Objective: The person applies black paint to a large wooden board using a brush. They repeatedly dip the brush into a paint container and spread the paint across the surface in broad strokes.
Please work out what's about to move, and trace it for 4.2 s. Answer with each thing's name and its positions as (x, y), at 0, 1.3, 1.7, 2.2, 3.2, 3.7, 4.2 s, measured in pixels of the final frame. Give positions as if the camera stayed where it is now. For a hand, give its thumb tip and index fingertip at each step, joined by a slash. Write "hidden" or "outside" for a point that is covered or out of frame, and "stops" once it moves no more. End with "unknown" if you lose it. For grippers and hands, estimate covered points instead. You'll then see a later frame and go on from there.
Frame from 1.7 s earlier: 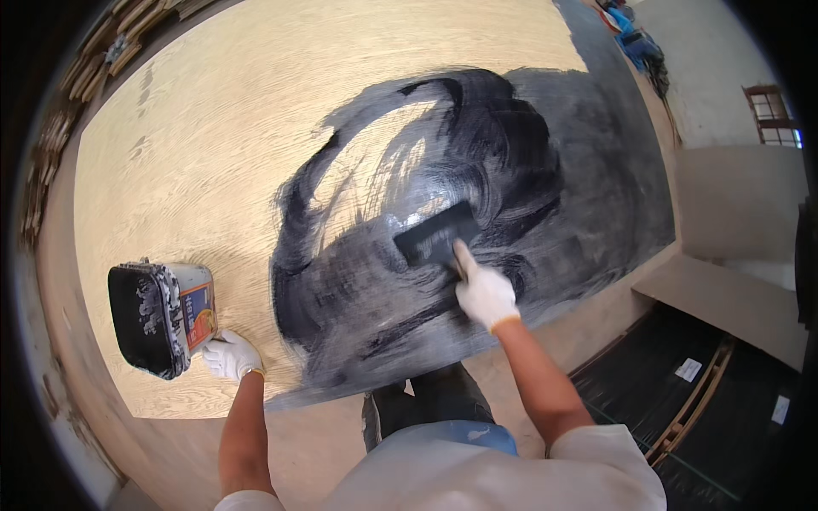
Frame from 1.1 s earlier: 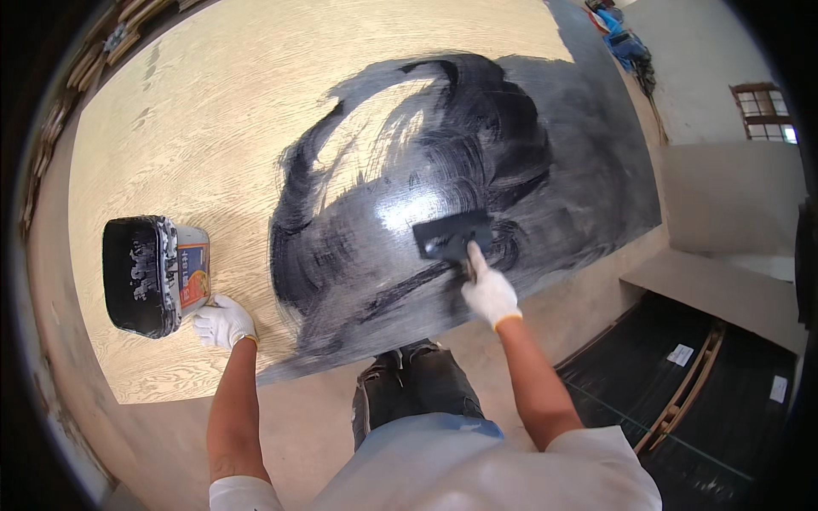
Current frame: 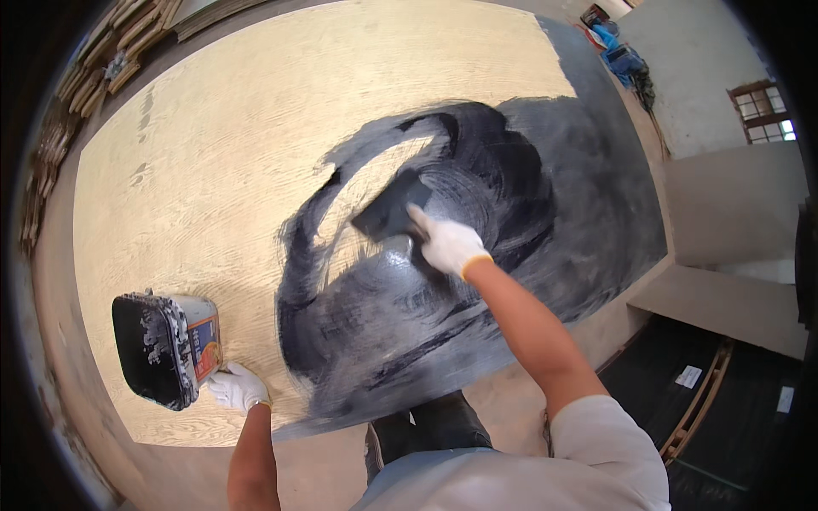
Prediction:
wide black paint brush: (395, 208) (394, 170) (356, 228) (382, 191) (392, 238) (417, 207) (392, 273)
right hand: (434, 241)/(416, 210) (428, 204)/(415, 171) (410, 238)/(388, 205) (436, 218)/(412, 187) (446, 254)/(421, 222) (443, 255)/(433, 214) (420, 308)/(416, 264)

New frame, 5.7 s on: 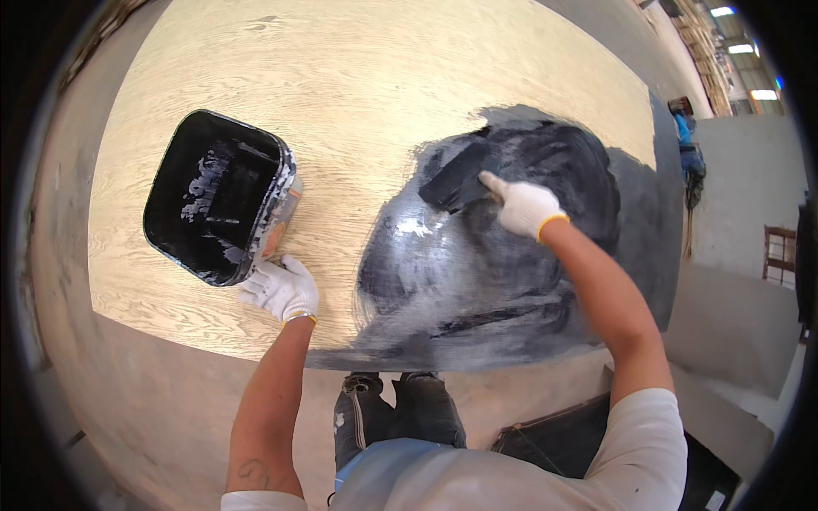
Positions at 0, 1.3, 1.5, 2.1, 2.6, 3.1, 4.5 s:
wide black paint brush: (463, 178) (443, 239) (454, 242) (514, 214) (456, 221) (498, 302) (527, 123)
left hand: (284, 256)/(254, 260) (285, 255)/(248, 257) (283, 255)/(247, 255) (275, 255)/(249, 259) (270, 255)/(241, 258) (259, 254)/(243, 262) (259, 264)/(235, 266)
right hand: (507, 194)/(494, 169) (462, 286)/(480, 245) (465, 285)/(475, 274) (518, 242)/(515, 260) (478, 245)/(476, 257) (507, 334)/(503, 343) (549, 144)/(547, 162)

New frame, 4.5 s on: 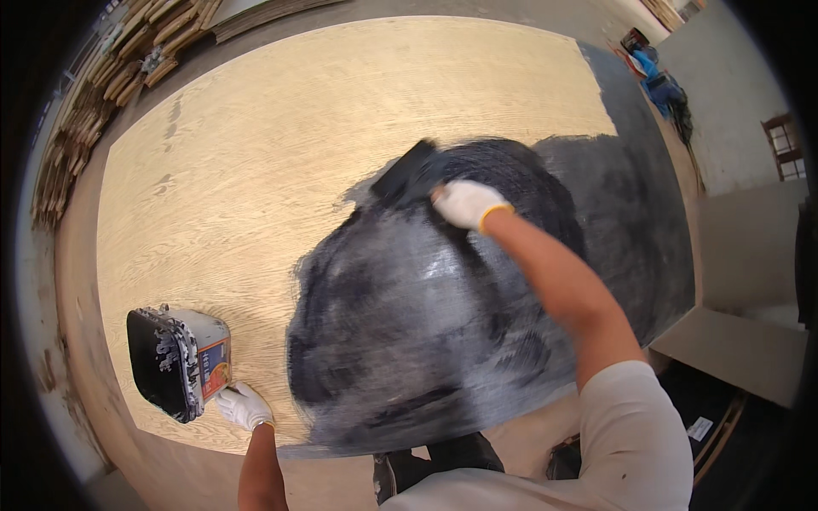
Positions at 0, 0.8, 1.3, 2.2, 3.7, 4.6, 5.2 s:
wide black paint brush: (409, 176) (446, 190) (371, 206) (312, 320) (447, 380) (328, 423) (289, 434)
square paint bucket: (176, 362) (176, 362) (176, 362) (176, 362) (176, 362) (176, 362) (184, 336)
left hand: (236, 384)/(221, 388) (246, 382)/(230, 388) (250, 377)/(235, 381) (273, 382)/(245, 381) (251, 487)/(245, 479) (184, 412)/(195, 403) (185, 367)/(195, 354)
right hand: (438, 191)/(454, 205) (463, 201)/(483, 207) (392, 231)/(413, 237) (332, 344)/(357, 343) (452, 403)/(460, 400) (337, 450)/(357, 442) (298, 467)/(315, 460)

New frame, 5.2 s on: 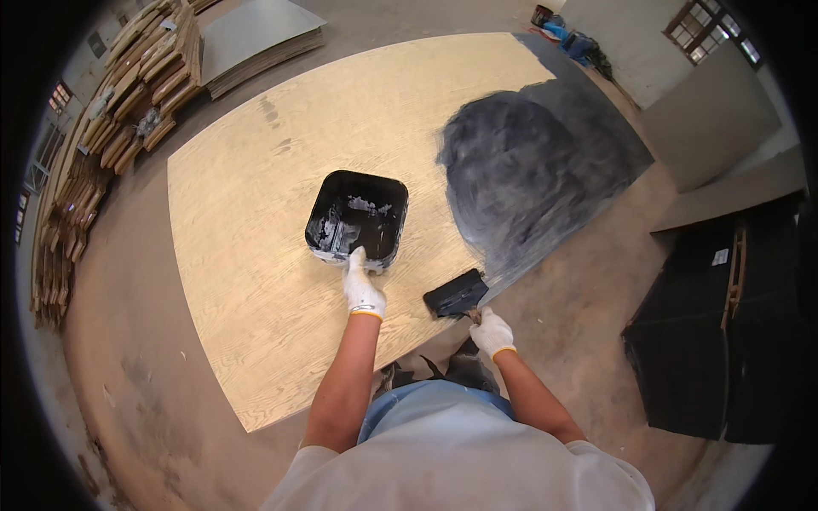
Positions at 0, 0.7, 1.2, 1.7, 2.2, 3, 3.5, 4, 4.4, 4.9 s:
wide black paint brush: (458, 296) (300, 277) (260, 294) (237, 265) (315, 212) (321, 196) (454, 117) (390, 182) (428, 170) (443, 193)
square paint bucket: (357, 221) (285, 293) (263, 313) (227, 281) (217, 265) (200, 242) stops
left hand: (360, 249)/(360, 247) (294, 322)/(294, 314) (273, 338)/(276, 331) (231, 312)/(239, 300) (207, 300)/(218, 289) (247, 358)/(241, 370) (248, 365)/(237, 375) (246, 366)/(236, 378) (251, 360)/(239, 370) (255, 347)/(241, 358)
right hand: (476, 326)/(485, 314) (343, 286)/(330, 279) (283, 299)/(285, 297) (263, 288)/(257, 272) (338, 244)/(338, 237) (342, 208)/(344, 205) (463, 129)/(463, 121) (420, 190)/(412, 174) (452, 190)/(450, 171) (467, 212)/(467, 193)

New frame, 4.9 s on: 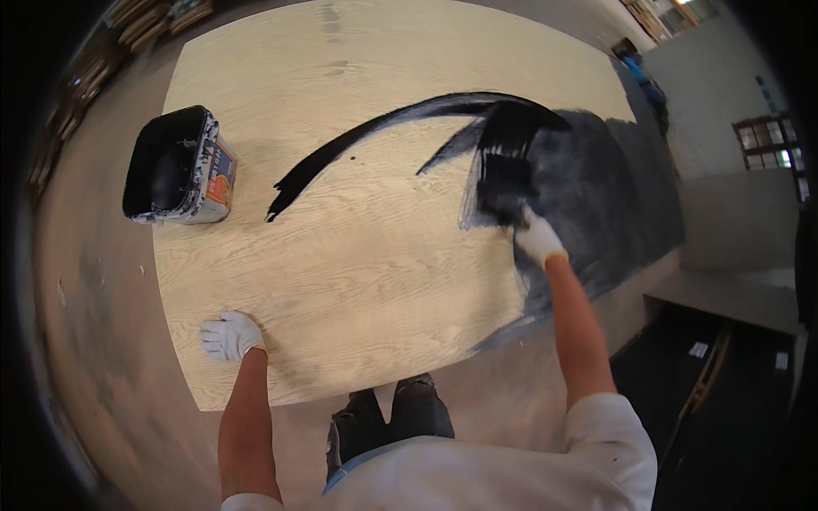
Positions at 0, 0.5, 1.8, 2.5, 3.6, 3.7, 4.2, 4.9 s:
wide black paint brush: (506, 199) (494, 247) (492, 209) (554, 143) (456, 180) (510, 189) (358, 173) (424, 201)
left hand: (224, 311)/(204, 321) (221, 308)/(206, 322) (219, 315)/(203, 327) (204, 336)/(190, 346) (218, 326)/(201, 337) (221, 329)/(204, 340) (219, 321)/(203, 331) (226, 324)/(205, 338)
right hand: (526, 233)/(531, 210) (500, 290)/(505, 266) (505, 240)/(509, 216) (586, 159)/(580, 151) (487, 190)/(476, 179) (538, 200)/(530, 188) (397, 179)/(387, 174) (449, 224)/(440, 202)

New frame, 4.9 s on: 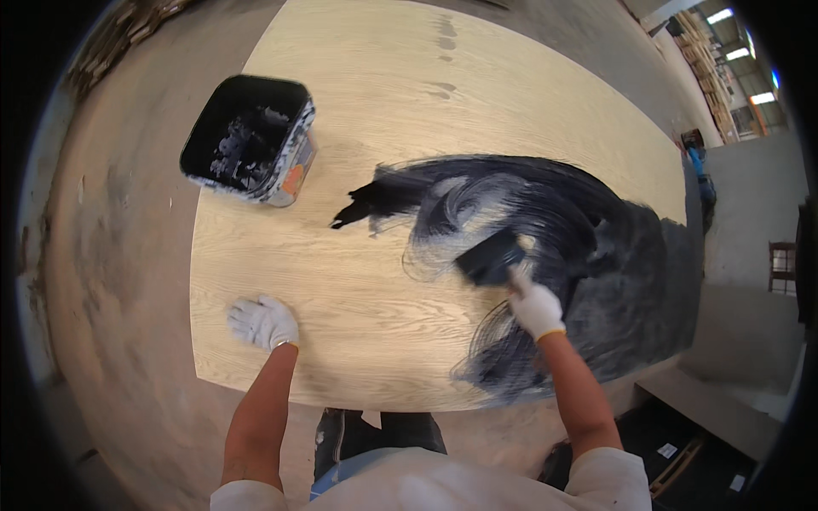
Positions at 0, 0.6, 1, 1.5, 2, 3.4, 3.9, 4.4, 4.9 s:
wide black paint brush: (493, 259) (516, 214) (422, 256) (512, 246) (512, 252) (557, 328) (552, 272) (539, 215) (479, 208)
left hand: (258, 298)/(231, 303) (271, 294)/(242, 298) (271, 293)/(241, 296) (275, 288)/(245, 290) (261, 290)/(233, 291) (254, 289)/(233, 293) (235, 297)/(216, 299) (238, 299)/(217, 300) (245, 299)/(223, 300)
right hand: (508, 289)/(507, 265) (505, 249)/(514, 224) (440, 288)/(442, 254) (506, 279)/(515, 255) (517, 287)/(526, 265) (553, 353)/(564, 331) (574, 307)/(569, 281) (579, 251)/(565, 223) (523, 232)/(497, 210)

